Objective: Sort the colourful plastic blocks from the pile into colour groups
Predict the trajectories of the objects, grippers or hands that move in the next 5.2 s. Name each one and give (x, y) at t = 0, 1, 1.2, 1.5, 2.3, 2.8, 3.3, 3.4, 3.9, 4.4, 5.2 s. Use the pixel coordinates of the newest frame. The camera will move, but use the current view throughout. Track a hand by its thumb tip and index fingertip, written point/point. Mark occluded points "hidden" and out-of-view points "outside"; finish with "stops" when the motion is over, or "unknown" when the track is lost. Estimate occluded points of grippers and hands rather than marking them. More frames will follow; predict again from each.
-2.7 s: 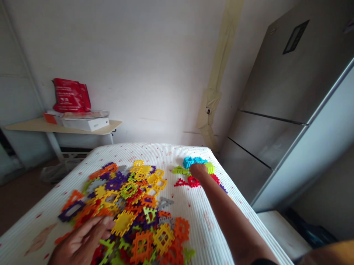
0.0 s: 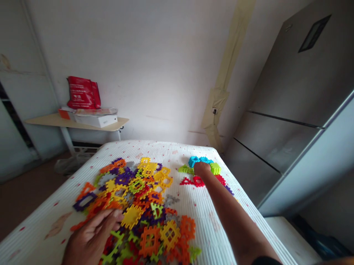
lime green square lattice block: (137, 185) (142, 179) (152, 174) (156, 177) (204, 168) (203, 168) (203, 168) (203, 168) hidden hidden (206, 170)
left hand: (120, 211)/(119, 210) (138, 181)/(140, 184) (148, 172)/(147, 172) (154, 174)/(152, 173) (89, 193)/(92, 191) (87, 199)/(90, 198) (87, 201)/(91, 199) (89, 200)/(90, 198) (126, 184)/(131, 183) (144, 178)/(142, 173) (155, 170)/(154, 171)
right hand: (197, 171)/(196, 169) (192, 171)/(190, 168) (176, 175)/(174, 168) (156, 186)/(157, 173) (198, 172)/(199, 170) (197, 172)/(197, 171) (196, 172)/(196, 174) (196, 172)/(195, 174) (195, 170)/(196, 171) (200, 161)/(199, 160) (175, 171)/(170, 168)

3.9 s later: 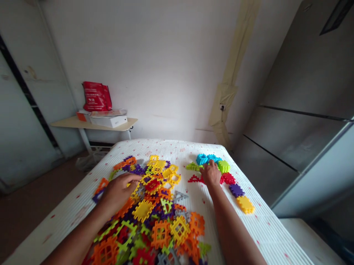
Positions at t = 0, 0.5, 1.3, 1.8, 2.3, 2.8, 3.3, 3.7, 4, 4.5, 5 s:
small lime green block: hidden hidden (162, 174) (168, 180) (200, 162) (199, 165) hidden hidden hidden (203, 169) (203, 169)
lime green triangle block: (166, 205) (166, 205) (166, 205) (166, 205) (166, 205) (166, 205) (166, 205) (166, 205) (166, 205) (161, 203) (156, 201)
left hand: (137, 180)/(141, 179) (154, 175)/(151, 170) (164, 167)/(163, 168) (168, 175)/(166, 173) (122, 189)/(122, 189) (118, 193)/(119, 192) (120, 193)/(120, 193) (124, 208)/(129, 206) (139, 224)/(146, 225) (142, 213)/(150, 209) (139, 204)/(139, 200)
right hand: (203, 167)/(204, 168) (208, 158)/(207, 158) (183, 168)/(178, 166) (174, 180)/(167, 179) (200, 165)/(197, 161) (199, 165)/(196, 164) (198, 166)/(196, 164) (196, 161)/(193, 158) (185, 173)/(181, 170) (159, 210)/(164, 200) (154, 192)/(156, 187)

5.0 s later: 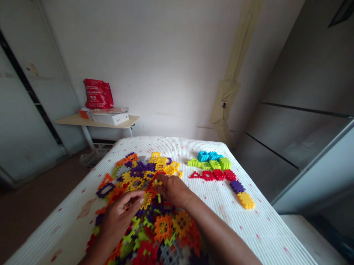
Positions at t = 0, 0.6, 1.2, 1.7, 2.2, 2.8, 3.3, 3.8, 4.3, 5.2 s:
lime green triangle block: (159, 196) (149, 188) (146, 187) (145, 194) (138, 199) (139, 196) (141, 200) (141, 200) (185, 158) (193, 160)
left hand: (142, 198)/(142, 194) (141, 199)/(141, 196) (139, 199)/(139, 194) (136, 197)/(137, 191) (134, 193)/(132, 191) (134, 195)/(135, 187) (138, 196)/(137, 184) (138, 196)/(136, 185) (134, 193)/(133, 186) (135, 194)/(133, 187)
right hand: (156, 187)/(158, 182) (157, 189)/(153, 184) (150, 193)/(155, 184) (149, 187)/(154, 190) (141, 211)/(148, 209) (146, 200)/(148, 201) (146, 202)/(143, 195) (147, 200)/(146, 197) (186, 162)/(186, 157) (197, 164)/(197, 159)

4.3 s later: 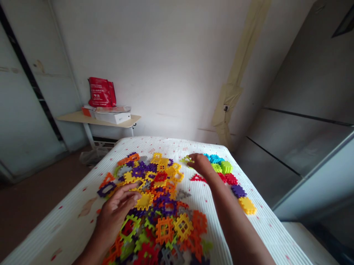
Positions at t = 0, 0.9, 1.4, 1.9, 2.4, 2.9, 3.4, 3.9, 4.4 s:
lime green triangle block: (187, 160) (195, 163) stops
lime green square block with round hole: hidden hidden hidden hidden hidden (134, 232) (140, 229) (146, 226) (152, 223)
left hand: (137, 193)/(135, 186) (137, 194)/(135, 187) (138, 194)/(136, 187) (139, 194)/(137, 188) (139, 195)/(138, 189) (136, 207)/(141, 209) (145, 221)/(153, 218) (148, 218)/(154, 222) (145, 219)/(150, 226)
right hand: (189, 164)/(188, 159) (198, 166)/(198, 161) (197, 168)/(191, 158) (195, 167)/(191, 162) (195, 166)/(192, 162) (167, 202)/(160, 202) (169, 204)/(167, 205) (171, 203)/(169, 200) (174, 199)/(171, 195)

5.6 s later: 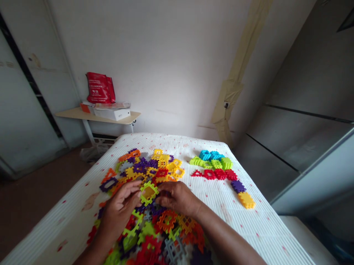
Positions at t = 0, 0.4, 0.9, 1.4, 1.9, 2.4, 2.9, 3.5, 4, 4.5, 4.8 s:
lime green square block with round hole: (148, 193) (151, 190) (149, 192) (149, 189) (185, 159) (214, 162) (211, 162) (212, 163) (208, 164) stops
left hand: (140, 191)/(139, 184) (141, 193)/(140, 187) (139, 193)/(138, 191) (141, 193)/(138, 190) (141, 194)/(139, 187) (145, 196)/(142, 190) stops
right hand: (158, 201)/(157, 198) (160, 193)/(156, 194) (161, 195)/(155, 193) (152, 202)/(155, 188) (187, 169)/(188, 160) (211, 166)/(212, 165) (209, 166)/(210, 166) (209, 167)/(209, 168) (217, 165)/(215, 162) (215, 166)/(212, 162) (214, 167)/(211, 162)

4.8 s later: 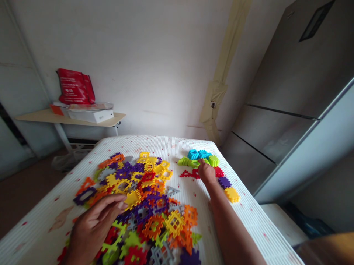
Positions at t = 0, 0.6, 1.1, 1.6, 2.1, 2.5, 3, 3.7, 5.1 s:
lime green square frame block: (114, 234) (114, 234) (114, 234) (114, 234) (114, 234) (114, 234) (116, 232) (135, 191) (202, 160)
left hand: (124, 203)/(123, 199) (124, 203)/(122, 198) (124, 204)/(122, 199) (124, 203)/(123, 198) (108, 198)/(108, 193) (88, 189)/(89, 184) (108, 231)/(114, 224) (131, 184)/(126, 188) (136, 185)/(134, 185)
right hand: (202, 166)/(199, 162) (201, 166)/(199, 162) (199, 166)/(197, 162) (199, 166)/(197, 162) (193, 163)/(189, 158) (185, 164)/(180, 162) (183, 166)/(177, 165) (170, 175)/(164, 175) (199, 161)/(201, 161)

